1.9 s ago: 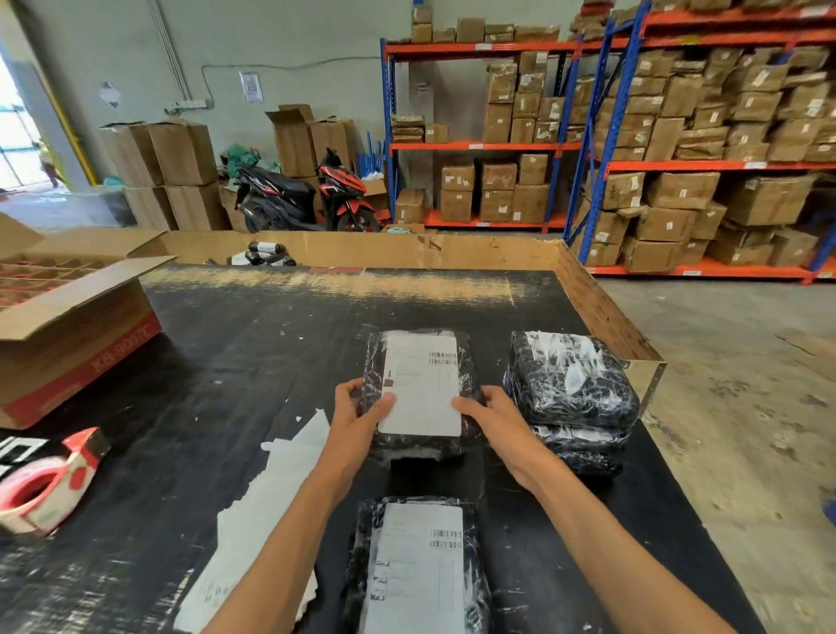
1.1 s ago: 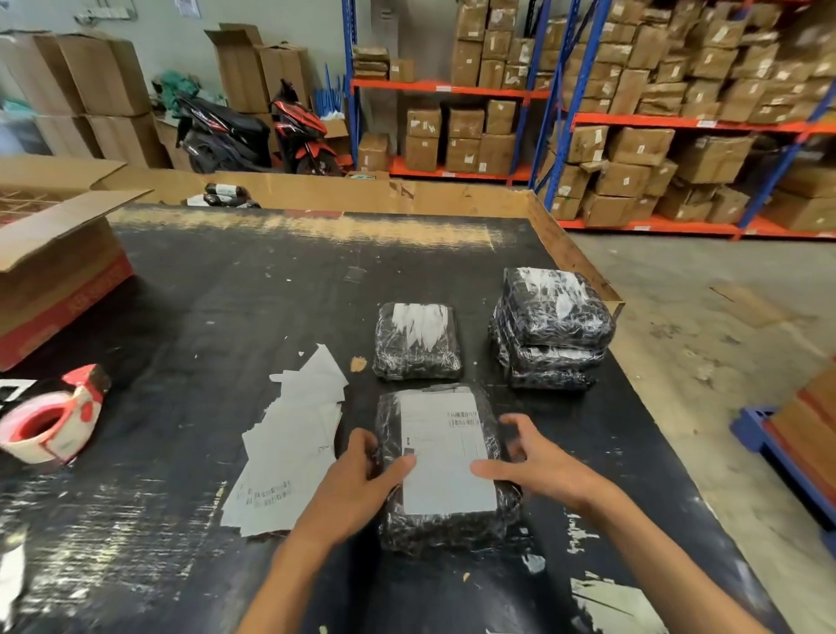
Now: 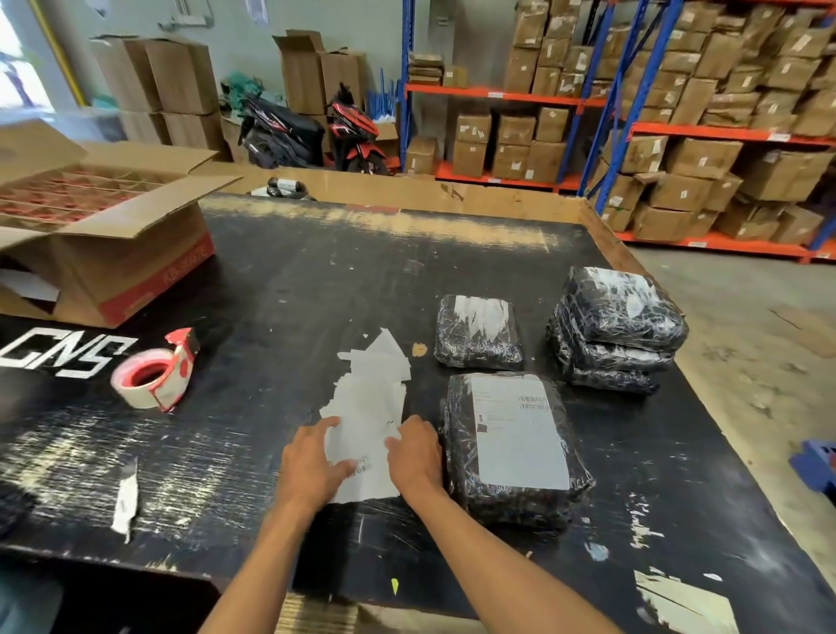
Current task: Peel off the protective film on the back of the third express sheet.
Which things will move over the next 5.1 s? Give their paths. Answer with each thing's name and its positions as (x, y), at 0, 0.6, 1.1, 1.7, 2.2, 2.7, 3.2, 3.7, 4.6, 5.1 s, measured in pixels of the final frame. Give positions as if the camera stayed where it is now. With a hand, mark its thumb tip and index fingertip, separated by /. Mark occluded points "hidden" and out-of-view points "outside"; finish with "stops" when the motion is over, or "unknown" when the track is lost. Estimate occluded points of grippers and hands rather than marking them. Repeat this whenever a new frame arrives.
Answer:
white shipping label: (362, 444) (357, 417) (410, 381) (476, 386) (488, 395) (485, 397) (482, 399) (486, 391) (503, 327) (517, 310)
translucent white backing film: hidden hidden hidden hidden hidden hidden hidden hidden (469, 315) (408, 317)
left hand: (358, 462)/(337, 420) (348, 402)/(317, 377) (367, 369)/(369, 374) (387, 362)/(412, 371) (409, 370)/(431, 391) (429, 371)/(453, 387) (453, 357)/(479, 362) (485, 338)/(497, 361) (428, 302)/(446, 308) (349, 320)/(350, 324)
right hand: (392, 437)/(400, 434) (392, 407)/(379, 414) (447, 374)/(445, 360) (507, 354)/(495, 341) (511, 364)/(501, 350) (493, 368)/(505, 335) (487, 354)/(471, 353) (492, 364)/(488, 359) (549, 308)/(546, 317) (577, 300)/(573, 310)

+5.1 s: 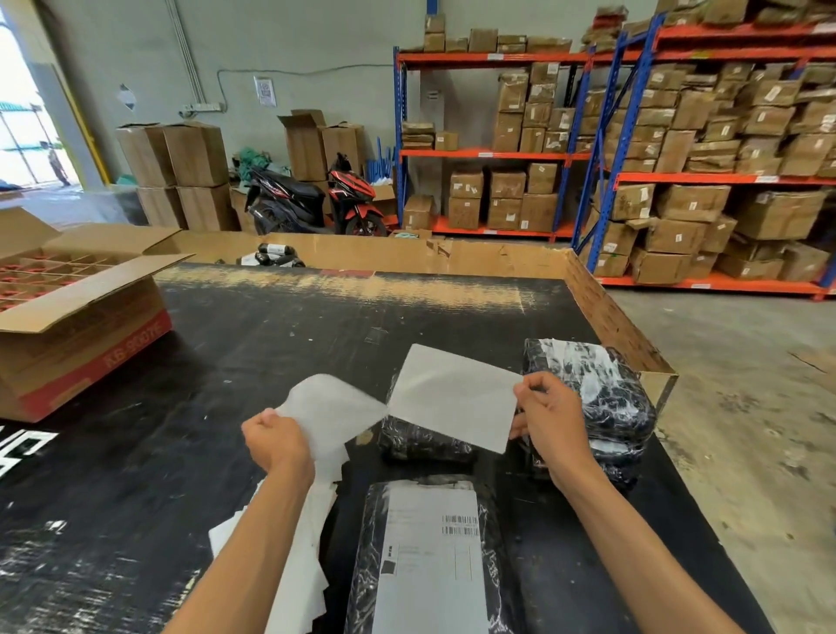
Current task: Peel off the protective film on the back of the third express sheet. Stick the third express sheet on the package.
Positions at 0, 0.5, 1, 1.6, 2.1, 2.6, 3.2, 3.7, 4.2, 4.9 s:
white shipping label: (453, 397) (412, 411) (407, 386) (423, 376) (432, 382) (428, 387) (429, 393) (431, 394) (430, 404) (431, 406)
translucent white backing film: (329, 409) (318, 442) stops
left hand: (264, 415)/(271, 417) (300, 434)/(287, 427) (354, 361)/(365, 383) (393, 363)/(406, 369) (401, 356)/(422, 366) (401, 393)/(396, 376) (405, 404)/(401, 376) (405, 405)/(413, 371) (415, 383)/(416, 369) (418, 381)/(422, 370)
right hand: (518, 387)/(513, 398) (470, 392)/(465, 402) (447, 368)/(445, 373) (420, 423)/(421, 402) (457, 381)/(458, 379) (454, 389)/(453, 388) (456, 403)/(456, 404) (444, 402)/(455, 395) (448, 395)/(443, 369) (445, 396)/(464, 371)

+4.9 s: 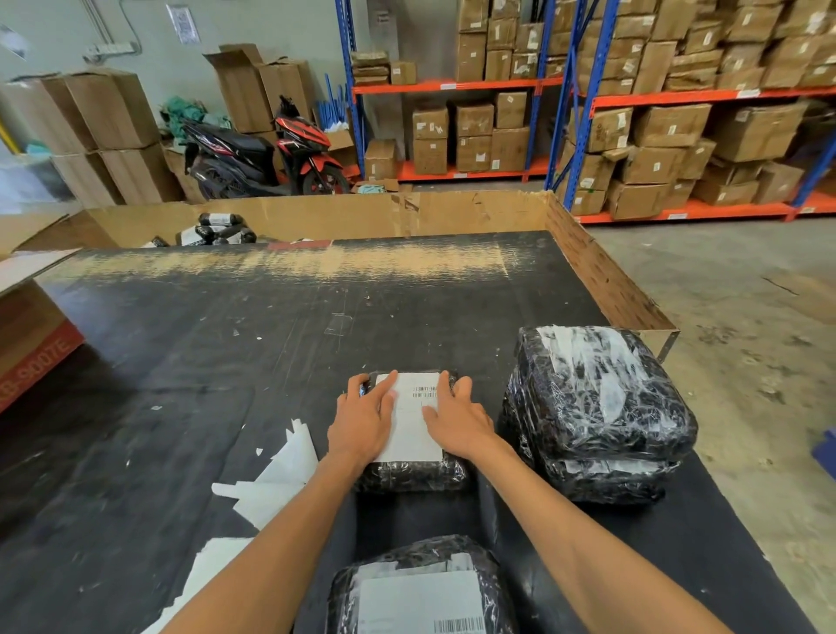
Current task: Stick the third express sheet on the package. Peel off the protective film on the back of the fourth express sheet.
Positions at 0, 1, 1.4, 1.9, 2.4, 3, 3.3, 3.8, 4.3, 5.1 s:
black plastic-wrapped package: (414, 434) (408, 429) (396, 415) (380, 438) (344, 617) outside outside outside stops
white shipping label: (410, 416) (408, 418) (400, 407) (372, 430) outside outside outside outside stops
left hand: (391, 389)/(394, 372) (372, 442)/(356, 437) (357, 432)/(329, 410) (291, 480)/(279, 421) (227, 631)/(219, 602) outside outside outside outside outside
right hand: (425, 405)/(446, 368) (435, 448)/(458, 429) (427, 456)/(446, 411) (447, 434)/(455, 433) (442, 628)/outside outside outside outside outside outside

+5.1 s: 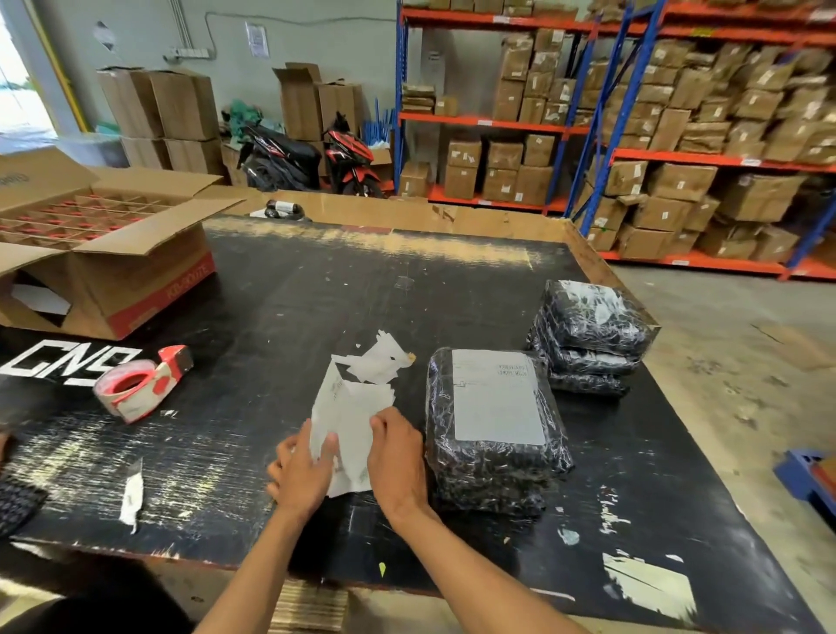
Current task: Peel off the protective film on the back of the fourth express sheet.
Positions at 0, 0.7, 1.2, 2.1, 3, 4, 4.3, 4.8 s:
white shipping label: (342, 421) (466, 327) (565, 280) (529, 313) (511, 283) (474, 296) (472, 292) (504, 271)
translucent white backing film: hidden hidden hidden hidden (454, 289) (395, 354) stops
left hand: (335, 431)/(317, 422) (420, 333)/(427, 314) (507, 318)/(517, 321) (520, 281)/(528, 283) (440, 278)/(450, 276) (368, 330)/(364, 333) (389, 313)/(385, 309) (492, 257)/(491, 269)
right hand: (379, 416)/(370, 429) (464, 318)/(457, 311) (566, 282)/(559, 274) (538, 280)/(526, 277) (554, 277)/(549, 285) (525, 281)/(523, 287) (526, 282)/(523, 286) (532, 279)/(528, 278)

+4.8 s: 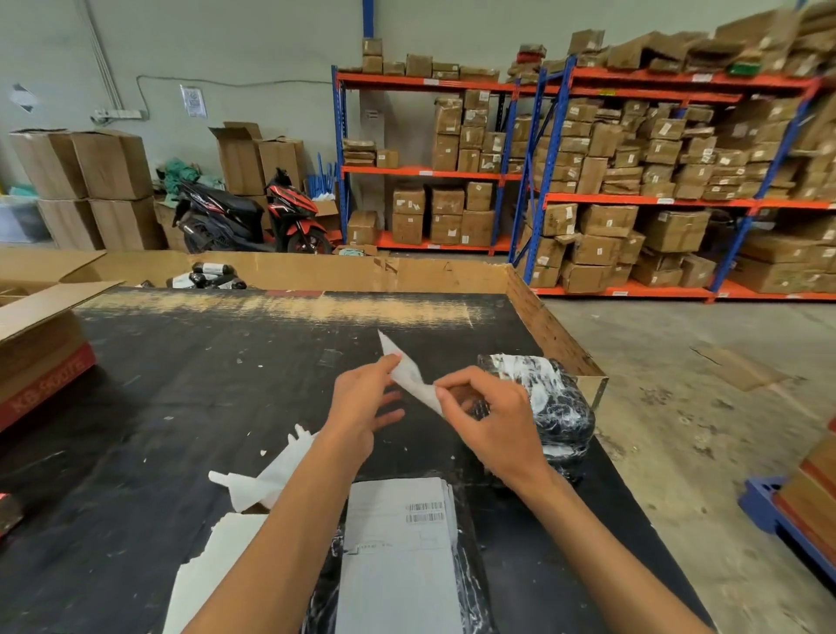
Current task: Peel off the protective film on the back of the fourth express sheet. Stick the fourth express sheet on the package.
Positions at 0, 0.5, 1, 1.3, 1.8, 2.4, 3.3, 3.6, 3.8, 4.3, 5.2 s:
black plastic-wrapped package: (543, 399) (543, 399) (543, 399) (543, 399) (543, 399) (543, 399) (543, 399) (543, 399) (543, 399) (543, 393) (555, 381)
white shipping label: (410, 374) (491, 363) (544, 362) (542, 368) (538, 373) (533, 381) (533, 383) (538, 382) (537, 380) (537, 383) (553, 375)
left hand: (398, 353)/(400, 365) (468, 356)/(468, 335) (513, 373)/(513, 345) (514, 382)/(512, 354) (521, 387)/(497, 336) (532, 419)/(501, 352) (530, 420)/(509, 346) (530, 416)/(515, 350) (533, 401)/(507, 352) (525, 370)/(505, 355) (524, 370)/(491, 351)
right hand: (440, 388)/(436, 385) (506, 418)/(522, 366) (558, 364)/(555, 374) (554, 370)/(552, 378) (546, 387)/(551, 385) (545, 378)/(538, 352) (542, 365)/(522, 346) (540, 368)/(535, 350) (529, 386)/(535, 358) (537, 371)/(550, 364) (568, 370)/(585, 365)

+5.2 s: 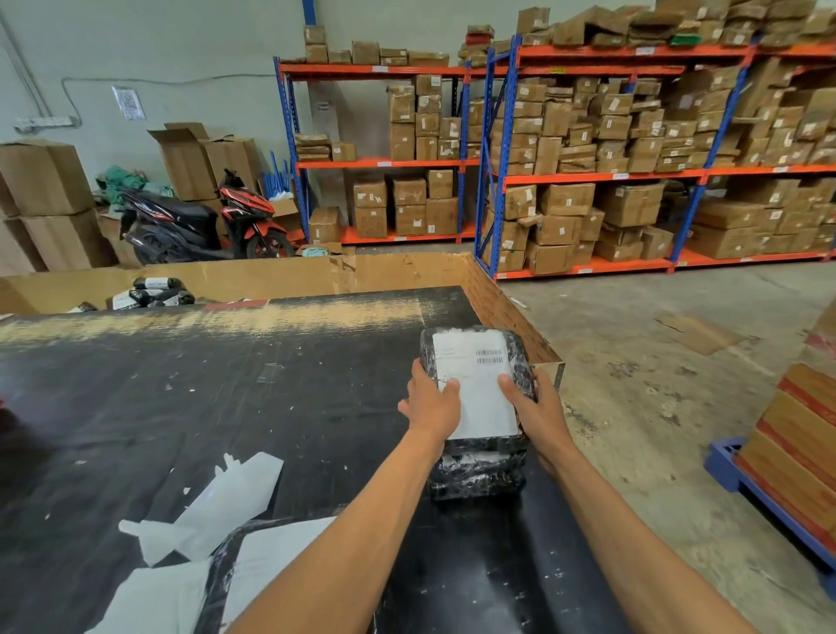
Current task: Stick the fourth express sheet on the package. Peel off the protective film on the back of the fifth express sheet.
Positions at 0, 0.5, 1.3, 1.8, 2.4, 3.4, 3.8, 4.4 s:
black plastic-wrapped package: (477, 390) (527, 498) outside outside stops
white shipping label: (475, 383) (526, 491) outside outside stops
left hand: (450, 378)/(419, 359) (500, 498)/(436, 458) outside/(457, 579) (331, 552)/(354, 533) outside outside outside outside
right hand: (498, 373)/(520, 363) (546, 465)/(560, 451) (544, 600)/(570, 556) (357, 486)/(345, 477) outside outside outside outside

